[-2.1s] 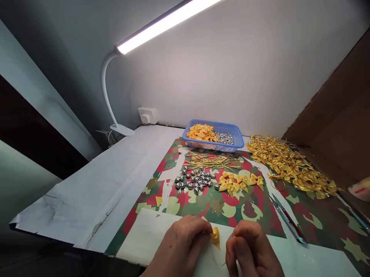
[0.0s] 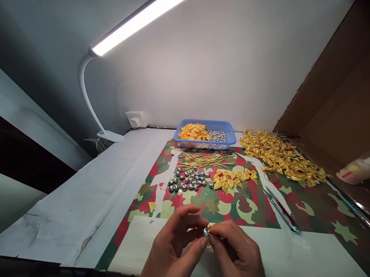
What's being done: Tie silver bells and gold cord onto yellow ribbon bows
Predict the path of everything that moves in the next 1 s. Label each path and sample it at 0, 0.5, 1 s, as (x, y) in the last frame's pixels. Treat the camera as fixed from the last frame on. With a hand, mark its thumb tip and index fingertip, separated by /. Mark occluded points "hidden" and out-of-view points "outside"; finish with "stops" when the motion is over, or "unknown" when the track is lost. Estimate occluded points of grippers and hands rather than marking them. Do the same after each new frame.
yellow ribbon bow: (209, 229) (201, 240) (204, 230)
left hand: (206, 234)/(200, 212) (204, 238)/(212, 216) (199, 241)/(206, 222)
right hand: (211, 234)/(205, 241) (215, 226)/(210, 229) (242, 218)/(234, 223)

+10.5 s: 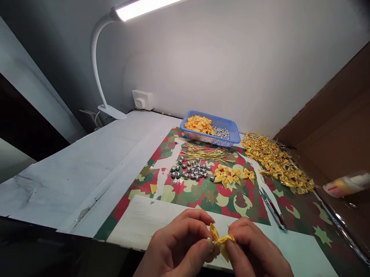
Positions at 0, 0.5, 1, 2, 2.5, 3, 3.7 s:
yellow ribbon bow: hidden (219, 236) (217, 242) hidden hidden hidden (216, 226)
silver bell: hidden (215, 245) (209, 250) hidden hidden hidden (220, 232)

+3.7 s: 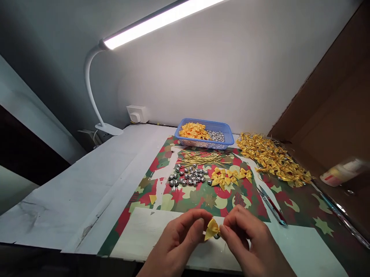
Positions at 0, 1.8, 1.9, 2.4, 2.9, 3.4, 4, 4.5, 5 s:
yellow ribbon bow: (213, 229) (213, 212) stops
silver bell: (217, 235) (211, 217) stops
gold cord: hidden hidden hidden hidden (219, 215) (222, 215) (218, 224) (210, 227) (211, 224)
left hand: (205, 218)/(213, 219) (209, 156)/(207, 154) (210, 159)/(208, 160) (202, 148)/(200, 144) (228, 209)/(224, 211) (222, 234)/(225, 241) (221, 226)/(217, 242) (215, 227)/(215, 235) (216, 226)/(213, 243)
right hand: (221, 223)/(225, 242) (233, 204)/(224, 202) (235, 203)/(226, 198) (232, 202)/(221, 197) (232, 194)/(222, 190) (225, 196)/(217, 185) (223, 216)/(215, 194) (217, 221)/(209, 199) (217, 222)/(210, 200)

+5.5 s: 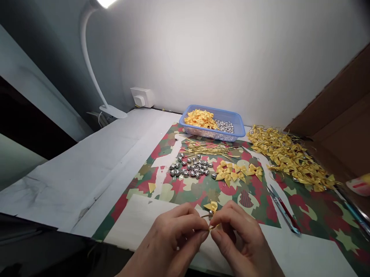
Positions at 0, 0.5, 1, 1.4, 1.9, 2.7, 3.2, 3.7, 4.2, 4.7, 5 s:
yellow ribbon bow: (212, 207) (212, 207) (212, 207) (212, 207) (212, 207) (211, 222) (209, 228) (209, 222) (212, 224) (210, 222) (212, 219)
silver bell: (210, 214) (210, 214) (210, 214) (210, 214) (210, 214) hidden hidden (206, 233) hidden hidden hidden
gold cord: (210, 227) (208, 229) (209, 225) (210, 223) (208, 194) (209, 206) (206, 202) (210, 223) (217, 253) (212, 234) hidden
left hand: (209, 227)/(213, 250) (206, 235)/(209, 234) (202, 225)/(207, 244) (202, 225)/(208, 245) (205, 206)/(211, 219) (211, 222)/(215, 228) (202, 220)/(210, 227) (199, 223)/(210, 236) (217, 256)/outside (203, 234)/(216, 246) (206, 221)/(213, 238)
right hand: (213, 229)/(209, 233) (217, 224)/(216, 238) (220, 225)/(213, 231) (220, 226)/(211, 230) (233, 207)/(225, 206) (223, 218)/(218, 228) (224, 223)/(219, 233) (220, 217)/(214, 225) (217, 262)/(223, 267) (217, 235)/(213, 243) (221, 223)/(215, 234)

